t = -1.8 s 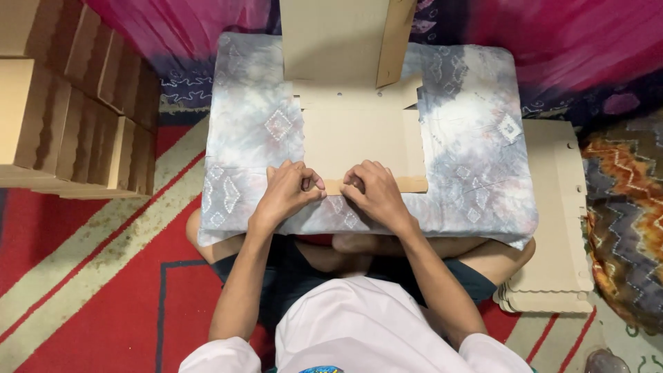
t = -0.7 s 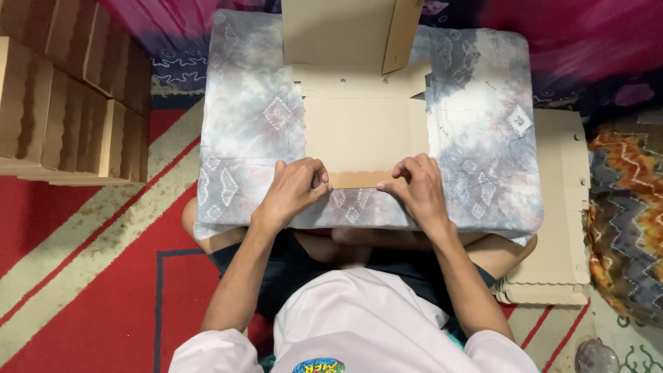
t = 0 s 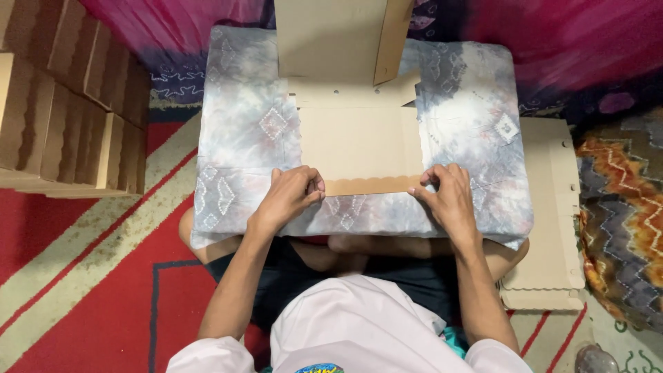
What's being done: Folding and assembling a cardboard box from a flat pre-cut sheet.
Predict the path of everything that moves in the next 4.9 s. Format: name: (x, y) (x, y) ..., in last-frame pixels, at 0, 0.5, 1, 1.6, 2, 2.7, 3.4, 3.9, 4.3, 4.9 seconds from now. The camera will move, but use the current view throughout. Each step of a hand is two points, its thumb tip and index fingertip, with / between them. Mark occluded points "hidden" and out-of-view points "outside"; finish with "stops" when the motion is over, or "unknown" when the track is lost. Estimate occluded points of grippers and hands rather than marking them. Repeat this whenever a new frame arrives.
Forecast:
right hand: (410, 193)/(425, 184) (325, 197)/(336, 192) (332, 196)/(349, 186) (384, 196)/(404, 185) (409, 195)/(427, 188) (324, 190)/(337, 189) (361, 196)/(375, 186) (407, 195)/(424, 184) (382, 190)/(395, 177) (343, 197)/(358, 185)

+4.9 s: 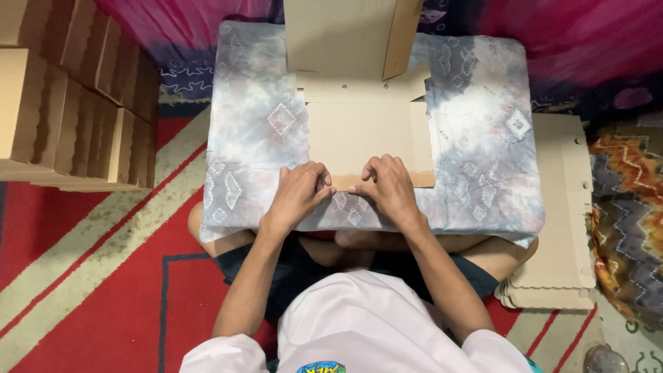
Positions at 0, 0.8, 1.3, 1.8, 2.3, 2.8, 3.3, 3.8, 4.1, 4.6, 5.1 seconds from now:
right hand: (352, 192)/(367, 179) (422, 189)/(438, 180) (338, 186)/(353, 182) (346, 190)/(362, 180) (410, 188)/(430, 180) (381, 182)/(390, 179) (339, 186)/(347, 175) (425, 188)/(443, 168) (424, 177)/(439, 163) (332, 188)/(347, 178) (363, 190)/(384, 181)

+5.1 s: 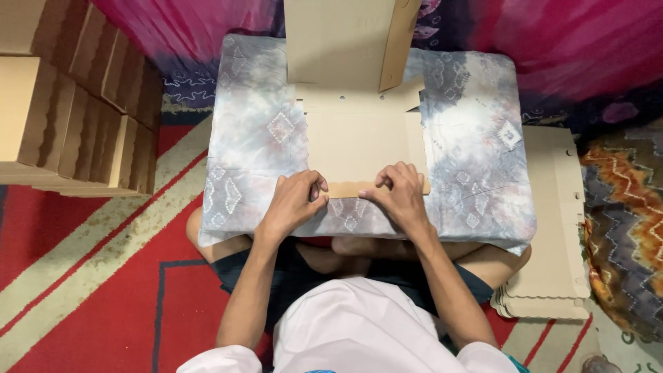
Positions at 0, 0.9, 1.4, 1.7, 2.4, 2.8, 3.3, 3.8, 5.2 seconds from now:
pre-cut cardboard box sheet with scalloped flaps: (362, 113) (365, 112) (363, 113) (363, 112) (363, 113) (362, 110) (367, 119) (375, 105) (371, 116)
left hand: (327, 200)/(324, 192) (333, 199)/(328, 192) (331, 200)/(325, 193) (331, 200)/(326, 192) (330, 201)/(326, 193) (334, 201)/(330, 193) (352, 216)/(348, 212) (331, 196)/(331, 195) (331, 225)/(333, 214)
right hand: (360, 196)/(380, 188) (336, 195)/(351, 188) (337, 198)/(352, 189) (338, 199)/(352, 188) (412, 195)/(426, 181) (417, 194)/(429, 176) (430, 194)/(440, 178) (423, 188)/(434, 171) (412, 218)/(420, 198)

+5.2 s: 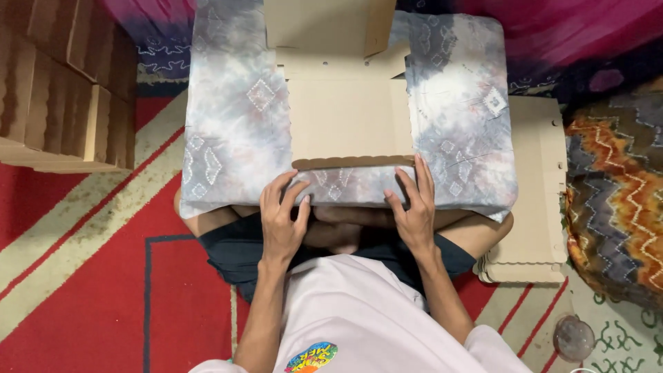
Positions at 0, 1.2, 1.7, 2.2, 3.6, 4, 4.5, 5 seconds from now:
pre-cut cardboard box sheet with scalloped flaps: (346, 82) (342, 111) (345, 93) (347, 93) (347, 105) (344, 111) (344, 107) (343, 96)
left hand: (306, 195)/(307, 184) (302, 174)/(306, 169) (314, 166)/(312, 165) (316, 169)/(310, 165) (312, 171)/(315, 160) stops
right hand: (387, 188)/(396, 168) (354, 173)/(357, 167) (330, 166)/(357, 157) (390, 163)/(412, 155) (400, 159)/(415, 146) (314, 168)/(334, 159) (383, 167)/(403, 153) (362, 165)/(366, 157)

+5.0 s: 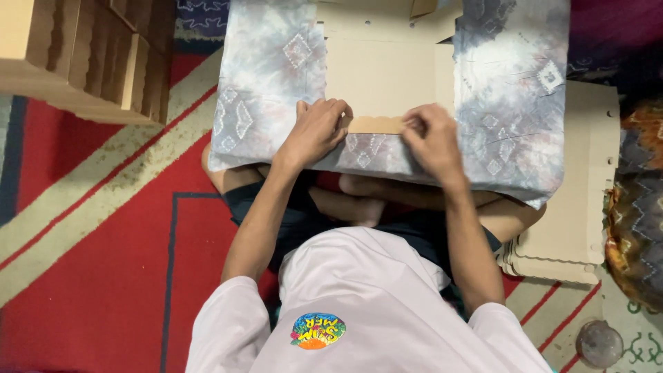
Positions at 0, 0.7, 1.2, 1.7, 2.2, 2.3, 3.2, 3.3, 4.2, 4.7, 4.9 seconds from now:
pre-cut cardboard box sheet with scalloped flaps: (388, 52) (390, 51) (391, 49) (391, 42) (388, 29) (387, 29) (390, 8) (391, 9) (390, 18) stops
left hand: (345, 132)/(348, 119) (349, 130)/(351, 119) (370, 130)/(367, 120) (373, 131)/(373, 114) (346, 129)/(343, 120) (346, 130)/(344, 118) (345, 128)/(352, 110) (347, 128)/(353, 111) stops
right hand: (400, 131)/(406, 122) (414, 136)/(439, 119) (418, 129)/(432, 118) (377, 124)/(390, 121) (345, 128)/(363, 116) (348, 127)/(365, 116) (404, 128)/(423, 113) (405, 130)/(424, 116) (350, 121)/(360, 116) (411, 133)/(430, 115) (431, 133)/(451, 116)

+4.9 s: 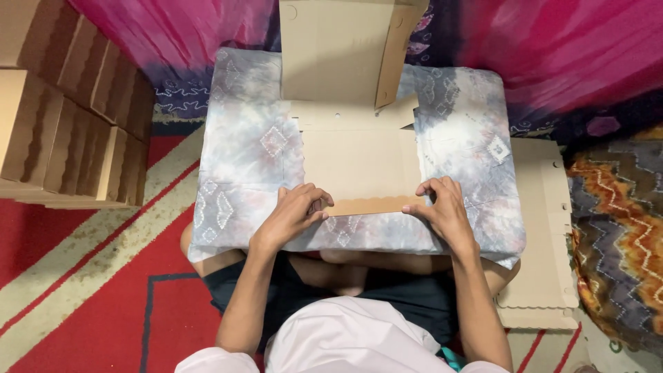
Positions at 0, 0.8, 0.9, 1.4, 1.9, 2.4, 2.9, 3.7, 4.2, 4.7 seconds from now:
left hand: (328, 217)/(330, 206) (322, 218)/(324, 206) (323, 217)/(325, 204) (320, 219)/(319, 206) (323, 217)/(323, 205) (322, 213)/(325, 204) (324, 215)/(325, 206) (324, 214)/(326, 201) (321, 214)/(320, 198) (365, 209)/(363, 200)
right hand: (403, 212)/(418, 196) (326, 219)/(340, 207) (328, 218)/(343, 207) (402, 213)/(419, 200) (340, 214)/(351, 208) (347, 212)/(367, 191) (409, 210)/(431, 186) (340, 210)/(355, 186) (405, 206)/(422, 180) (379, 208)/(392, 187)

